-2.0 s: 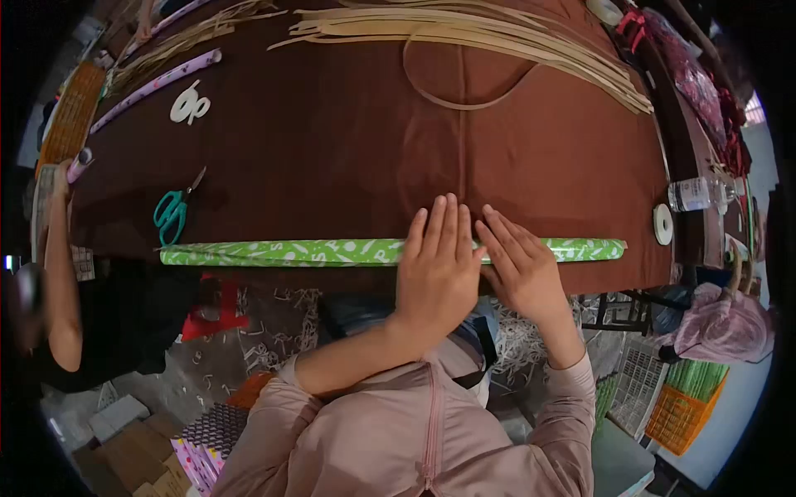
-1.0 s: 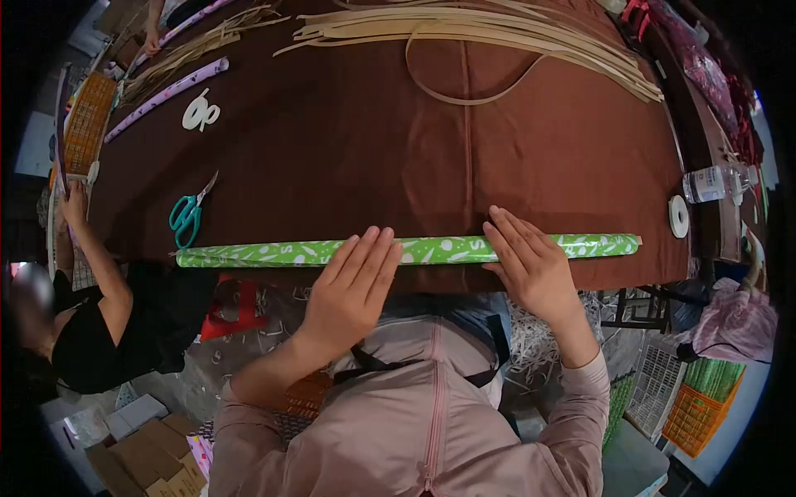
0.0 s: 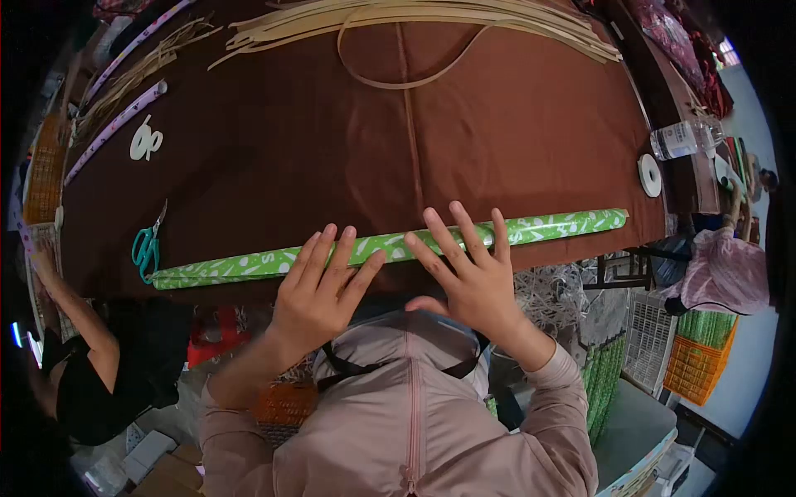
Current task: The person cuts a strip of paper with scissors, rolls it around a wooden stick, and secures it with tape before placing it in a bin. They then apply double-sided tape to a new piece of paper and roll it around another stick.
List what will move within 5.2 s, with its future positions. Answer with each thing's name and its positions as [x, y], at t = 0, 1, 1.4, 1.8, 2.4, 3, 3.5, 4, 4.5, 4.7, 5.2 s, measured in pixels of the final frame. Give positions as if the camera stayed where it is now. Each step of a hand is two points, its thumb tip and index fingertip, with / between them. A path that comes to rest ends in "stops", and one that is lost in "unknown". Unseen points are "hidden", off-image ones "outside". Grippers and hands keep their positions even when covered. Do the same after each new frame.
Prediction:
green patterned paper roll with wooden stick: [398, 246] [425, 244] [433, 243] [437, 243] [441, 243] [473, 236] [465, 235] [381, 249] [320, 261] [331, 257] [330, 256]
left hand: [346, 270]/[378, 250] [348, 267]/[377, 251] [347, 267]/[376, 251] [348, 267]/[377, 250] [352, 268]/[377, 249] [343, 270]/[370, 250] [336, 270]/[361, 251] [306, 275]/[315, 240] [256, 293]/[260, 263] [258, 289]/[258, 259] [399, 221]/[372, 192]
right hand: [409, 310]/[405, 238] [477, 280]/[494, 243] [457, 244]/[474, 212] [456, 247]/[485, 204] [454, 250]/[514, 180] [594, 222]/[640, 177] [621, 229]/[653, 206] [481, 250]/[469, 214] [468, 254]/[457, 219] [438, 258]/[398, 241] [437, 253]/[411, 228]

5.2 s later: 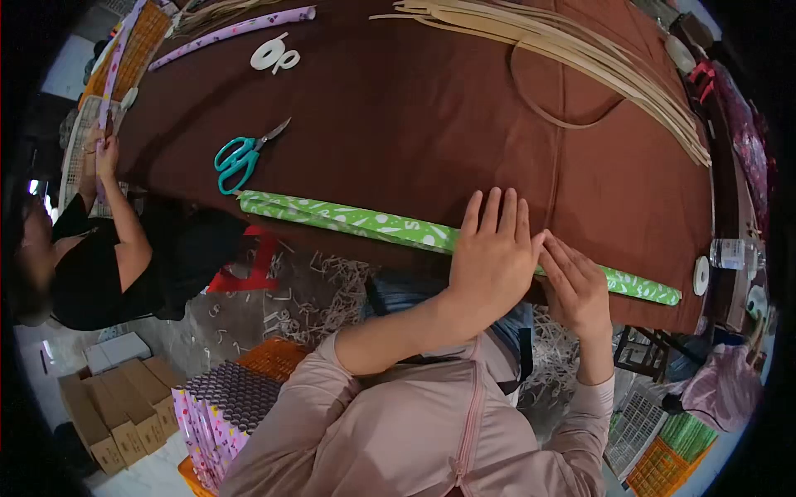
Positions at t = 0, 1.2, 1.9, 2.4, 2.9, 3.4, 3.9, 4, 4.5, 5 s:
green patterned paper roll with wooden stick: [458, 241] [487, 249] [492, 250] [492, 249] [439, 239] [398, 225] [383, 227] [384, 227] [403, 229] [399, 230]
left hand: [536, 234]/[520, 201] [500, 214]/[488, 174] [528, 241]/[512, 191] [396, 237]/[387, 190] [359, 240]/[381, 212] [430, 221]/[408, 177] [333, 209]/[307, 168] [302, 205]/[279, 169] [223, 195]/[203, 175] [376, 215]/[359, 169]
right hand: [547, 273]/[542, 244] [544, 278]/[549, 237] [546, 275]/[551, 236] [546, 277]/[549, 238] [499, 276]/[504, 222] [466, 258]/[432, 232] stops

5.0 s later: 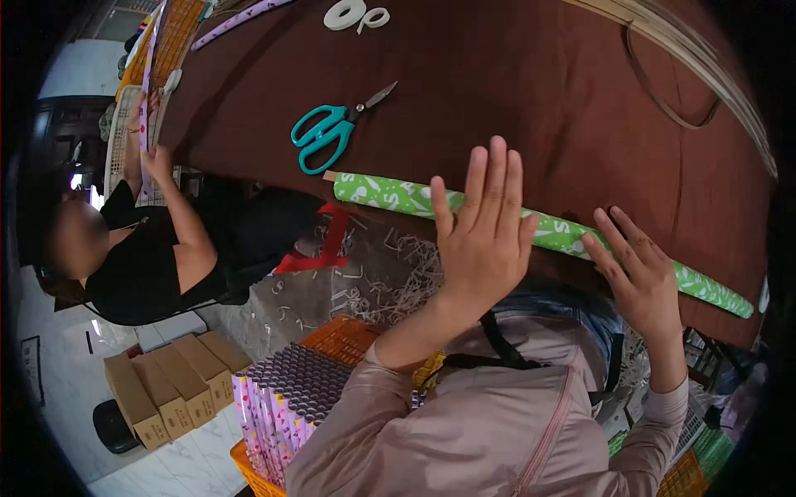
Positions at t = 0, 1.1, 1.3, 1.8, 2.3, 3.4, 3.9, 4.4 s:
green patterned paper roll with wooden stick: [547, 232] [577, 239] [572, 238] [577, 239] [584, 241] [572, 235] [574, 237] [582, 240]
left hand: [524, 213]/[505, 154] [466, 198]/[448, 142] [466, 197]/[449, 143] [467, 196]/[450, 143] [467, 197]/[447, 144] [479, 213]/[452, 144] [491, 222]/[458, 143] [484, 223]/[460, 145]
right hand: [610, 264]/[582, 233] [526, 292]/[531, 215] [512, 270]/[506, 209] [509, 293]/[521, 224] [581, 291]/[602, 247] [573, 240]/[597, 179] [577, 262]/[608, 182] [569, 248]/[607, 180]

